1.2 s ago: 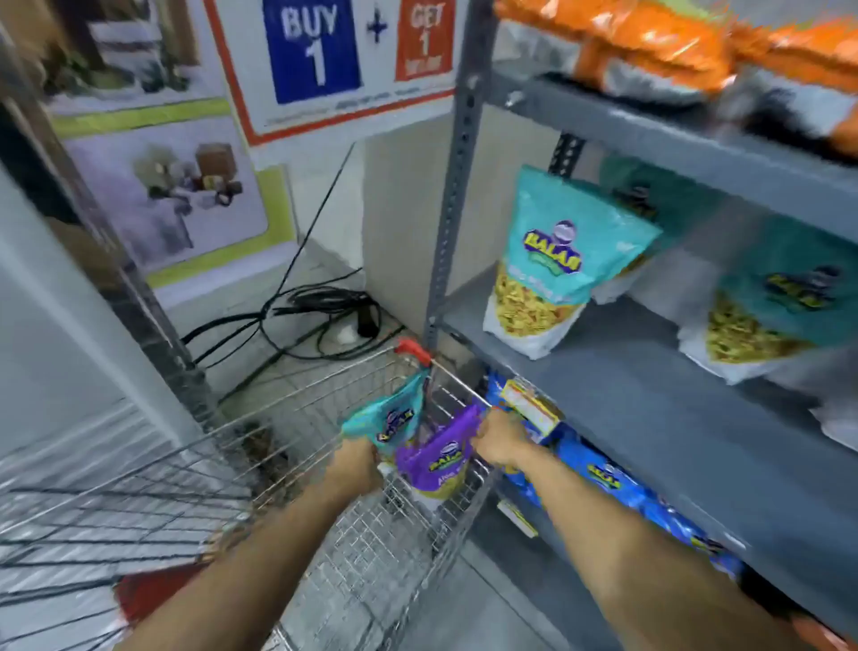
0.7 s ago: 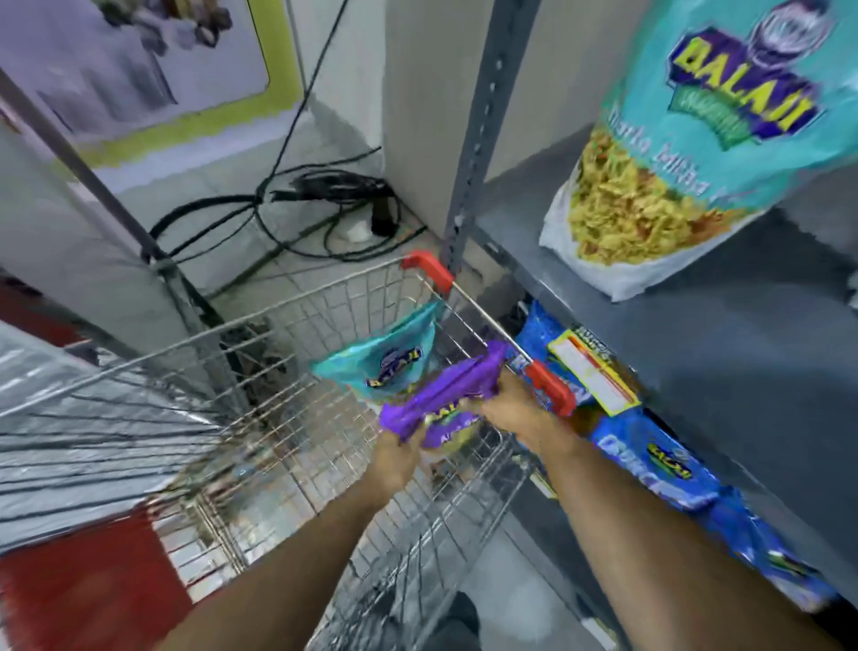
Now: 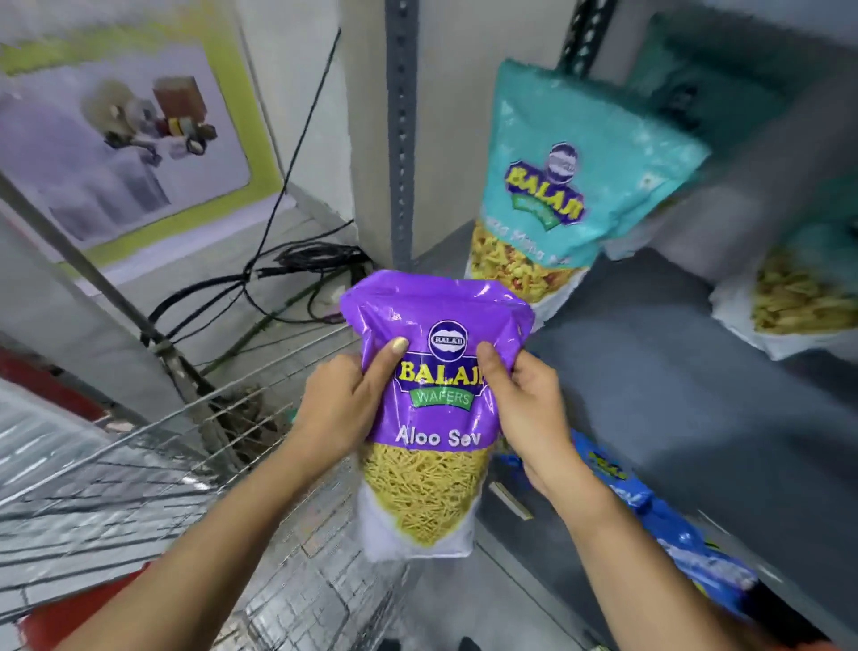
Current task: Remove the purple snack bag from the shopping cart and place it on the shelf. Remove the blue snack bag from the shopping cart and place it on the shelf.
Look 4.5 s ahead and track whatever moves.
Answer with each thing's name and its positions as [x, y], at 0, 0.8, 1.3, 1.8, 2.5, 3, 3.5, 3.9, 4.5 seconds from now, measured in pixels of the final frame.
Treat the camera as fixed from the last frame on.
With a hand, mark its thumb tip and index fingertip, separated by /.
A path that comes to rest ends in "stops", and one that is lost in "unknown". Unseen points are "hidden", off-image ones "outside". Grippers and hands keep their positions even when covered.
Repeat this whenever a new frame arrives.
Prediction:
purple Aloo Sev snack bag: [432, 409] outside outside hidden hidden hidden outside stops
teal Khatta Mitha snack bag: [355, 409] [355, 409] [355, 409] [355, 409] [350, 413] [415, 410] [791, 318] [808, 321] [791, 327]
teal Khatta Mitha snack bag: [556, 201] [556, 201] [556, 201] [556, 201] [556, 201] [556, 201] [556, 201] [556, 201] [538, 209]
left hand: [404, 342]/[365, 398] outside outside [359, 458]/[348, 468] [325, 383]/[325, 401] [382, 317]/[387, 352] [756, 254]/[754, 258] [709, 261]/[691, 270] [541, 329]/[470, 266]
right hand: [479, 341]/[463, 354] outside outside [436, 444]/[434, 426] [375, 373]/[376, 378] [465, 316]/[473, 341] outside/[842, 330] [826, 336]/[847, 321] [679, 405]/[732, 372]

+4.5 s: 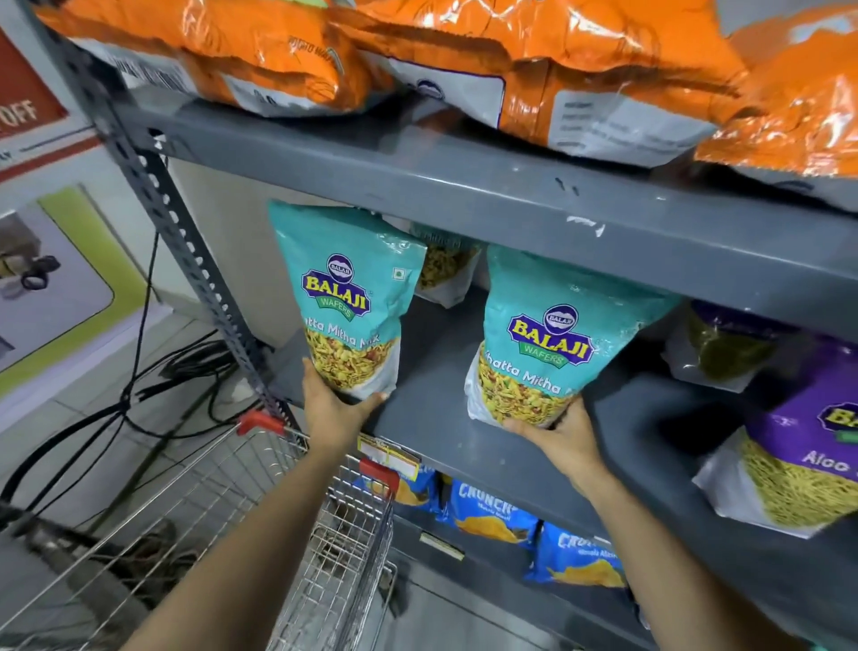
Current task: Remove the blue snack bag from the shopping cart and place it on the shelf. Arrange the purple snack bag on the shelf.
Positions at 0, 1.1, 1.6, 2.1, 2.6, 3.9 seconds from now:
purple Aloo Sev snack bag: [802, 443] [802, 443] [802, 443] [821, 442] [813, 449] [819, 444]
teal Khatta Mitha snack bag: [547, 346] [554, 370] stops
teal Khatta Mitha snack bag: [343, 302] [454, 399] stops
left hand: [388, 394]/[314, 356] [386, 430]/[371, 419] [740, 540]/[682, 467] [790, 539]/[743, 462] [787, 566]/[737, 472] [789, 566]/[735, 464]
right hand: [503, 427]/[542, 383] [564, 484]/[609, 437] outside outside outside outside

